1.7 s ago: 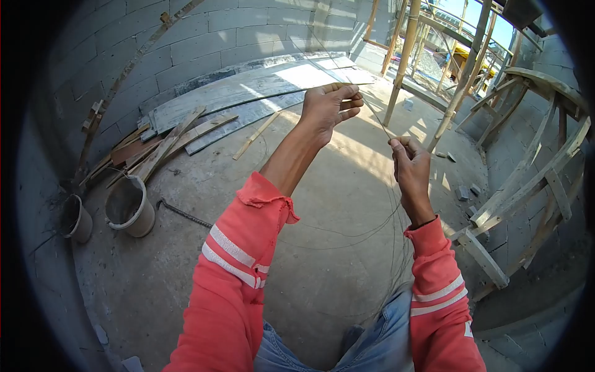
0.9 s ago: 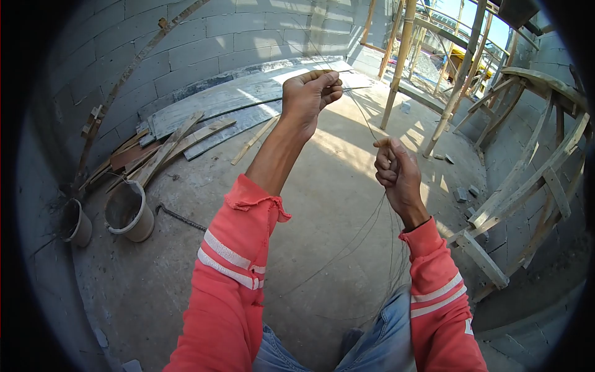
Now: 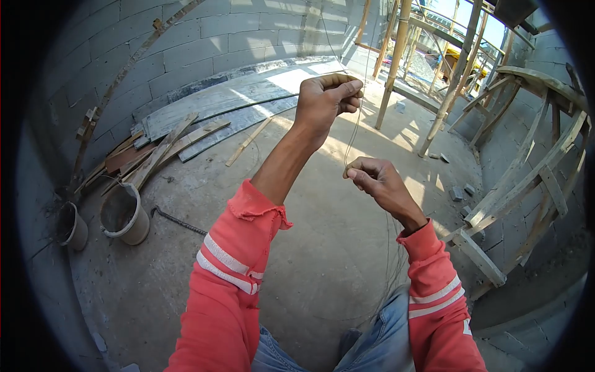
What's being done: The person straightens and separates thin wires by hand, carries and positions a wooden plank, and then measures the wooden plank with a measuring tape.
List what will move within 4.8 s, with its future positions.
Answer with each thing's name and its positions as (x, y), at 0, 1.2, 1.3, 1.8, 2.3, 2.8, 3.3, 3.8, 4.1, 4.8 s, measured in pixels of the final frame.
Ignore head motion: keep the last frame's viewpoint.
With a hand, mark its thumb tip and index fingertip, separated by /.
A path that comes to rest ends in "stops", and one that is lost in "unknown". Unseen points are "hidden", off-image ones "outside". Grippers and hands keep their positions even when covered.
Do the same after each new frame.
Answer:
long thin twisted wire: (346, 166) (418, 130) (387, 142) (424, 127) (411, 133) (426, 124) (432, 123) (437, 136) (333, 180) (332, 186)
left hand: (358, 81)/(359, 82) (331, 49)/(340, 47) (345, 50)/(356, 49) (335, 40)/(344, 35) (294, 40)/(304, 39) (294, 32)/(306, 32) (267, 30)/(281, 29) (279, 33)/(295, 34) (302, 35)/(316, 43) (236, 24)/(247, 49)
right hand: (350, 167)/(349, 177) (427, 131)/(413, 135) (393, 141)/(381, 147) (443, 132)/(427, 129) (422, 137)/(407, 145) (437, 131)/(422, 131) (451, 139)/(438, 144) (448, 149)/(435, 159) (346, 187)/(342, 192) (334, 189)/(333, 198)

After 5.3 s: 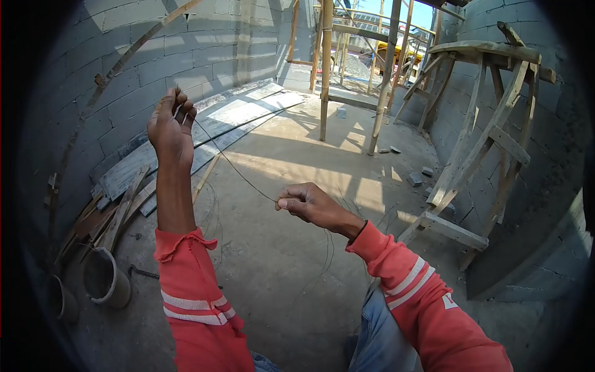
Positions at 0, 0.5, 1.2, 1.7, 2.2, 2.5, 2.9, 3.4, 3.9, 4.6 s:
long thin twisted wire: (274, 201) (275, 187) (322, 142) (320, 179) (306, 161) (299, 170) (288, 176) (281, 184) (270, 193) (287, 171)
left hand: (170, 88)/(177, 86) (143, 93)/(154, 94) (237, 106)/(247, 94) (275, 162)/(274, 168) (266, 145)/(255, 142) (257, 133)/(259, 140) (245, 136)/(249, 140) (206, 123)/(217, 128) (198, 128)/(193, 126) (186, 125)/(200, 125)
right hand: (281, 196)/(282, 205) (280, 186)/(278, 195) (324, 137)/(316, 141) (337, 152)/(345, 162) (312, 168)/(310, 172) (305, 172)/(304, 176) (292, 181)/(292, 183) (289, 189)/(287, 195) (287, 199)/(289, 199) (300, 173)/(295, 178)

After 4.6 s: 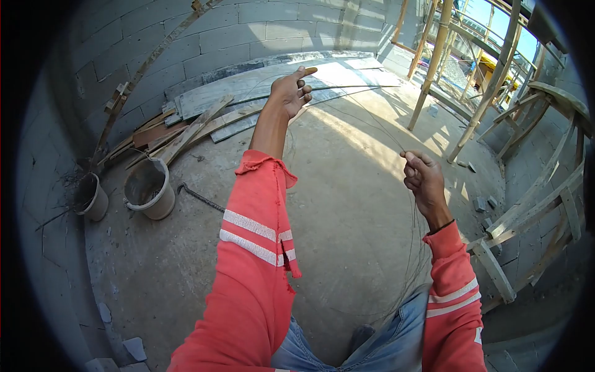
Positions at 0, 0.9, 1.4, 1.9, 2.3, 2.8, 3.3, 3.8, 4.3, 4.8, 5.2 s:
long thin twisted wire: (395, 144) (381, 162) (400, 146) (404, 144) (398, 152) (404, 142) (370, 180) (372, 174) (372, 177) (376, 172) (400, 159)
left hand: (303, 64)/(317, 69) (276, 59)/(283, 67) (342, 90)/(345, 95) (363, 92)/(363, 103) (365, 77)/(372, 85) (328, 54)/(338, 57) (301, 65)/(309, 70) (298, 52)/(314, 52) (283, 54)/(301, 55) (276, 58)/(293, 58) (298, 62)/(314, 65)
right hand: (409, 151)/(402, 154) (399, 171)/(396, 176) (414, 155)/(413, 156) (418, 157)/(418, 157) (411, 164)/(410, 164) (425, 154)/(416, 159) (406, 194)/(401, 196) (395, 198)/(393, 203) (403, 195)/(402, 198) (417, 219)/(417, 224) (461, 238)/(460, 242)

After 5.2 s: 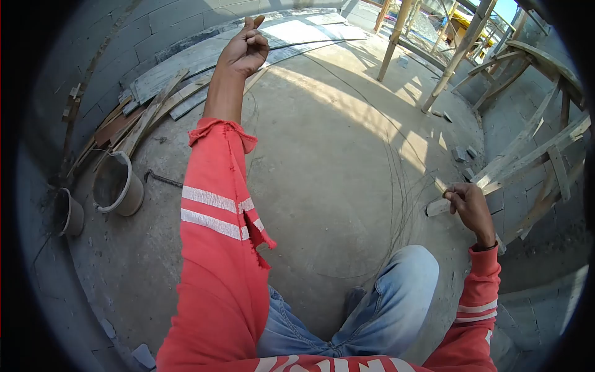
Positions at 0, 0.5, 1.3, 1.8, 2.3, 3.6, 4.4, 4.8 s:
long thin twisted wire: (372, 107) (401, 162) (410, 184) (386, 178) (381, 167) (346, 212) hidden hidden
bundle of thin curved wires: (255, 107) (255, 107) (255, 107) (255, 107) (255, 107) (255, 107) (255, 107) (282, 131)
left hand: (245, 15)/(264, 16) (279, 28)/(290, 33) (317, 61)/(322, 70) (306, 59)/(309, 71) (248, 46)/(260, 60) (271, 45)/(280, 48) (258, 139)/(243, 124) (272, 158)/(267, 150)
right hand: (449, 191)/(447, 196) (455, 242)/(454, 247) (463, 262)/(459, 266) (445, 261)/(441, 266) (439, 270)/(434, 275) (391, 284)/(384, 289) (401, 278)/(401, 276) (378, 250)/(378, 250)

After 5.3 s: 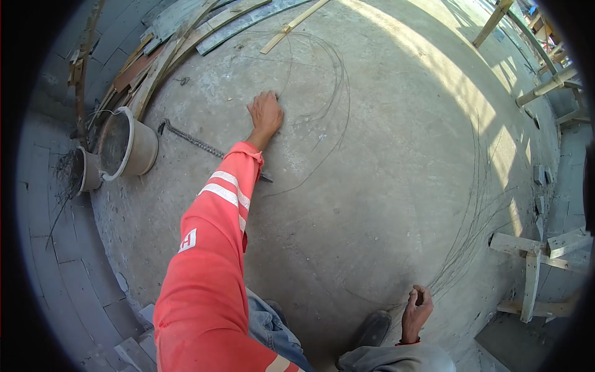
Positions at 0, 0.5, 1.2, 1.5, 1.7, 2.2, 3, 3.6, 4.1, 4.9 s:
bundle of thin curved wires: (338, 88) (342, 106) (357, 182) (366, 165) (375, 173) (451, 249) (478, 244) (483, 240) (455, 216) (455, 165)
pair of thin wire strands: hidden hidden hidden hidden hidden hidden hidden hidden (533, 225) (568, 208)
left hand: (276, 103)/(271, 95) (329, 132)/(320, 125) (333, 205)/(316, 187) (358, 196)/(345, 180) (362, 193)/(355, 183) (436, 234)/(430, 224) (482, 205)/(476, 186) (491, 217)/(482, 170) (495, 178)/(488, 172) (465, 140)/(443, 163)
right hand: (415, 289)/(415, 286) (462, 309)/(462, 306) (447, 283)/(461, 269) (458, 251)/(464, 241) (441, 203)/(445, 197) (456, 196)/(444, 185) (488, 230)/(479, 219) (487, 231)/(478, 230) (546, 225)/(529, 222) (582, 216)/(565, 219)

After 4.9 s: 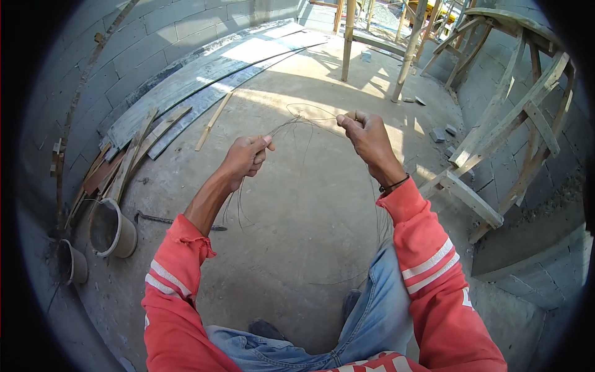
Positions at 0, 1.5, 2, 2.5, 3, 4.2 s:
pair of thin wire strands: (335, 118) (340, 102) (301, 146) (276, 148) (281, 129) (272, 140)
left hand: (266, 135)/(268, 146) (264, 104)/(275, 136) (178, 60)/(192, 55) (214, 69)/(229, 69) (178, 52)/(161, 45) (136, 53)/(130, 50)
right hand: (344, 112)/(345, 123) (348, 92)/(336, 89) (315, 146)/(313, 149) (283, 155)/(279, 153) (292, 134)/(284, 140) (284, 145)/(277, 147)

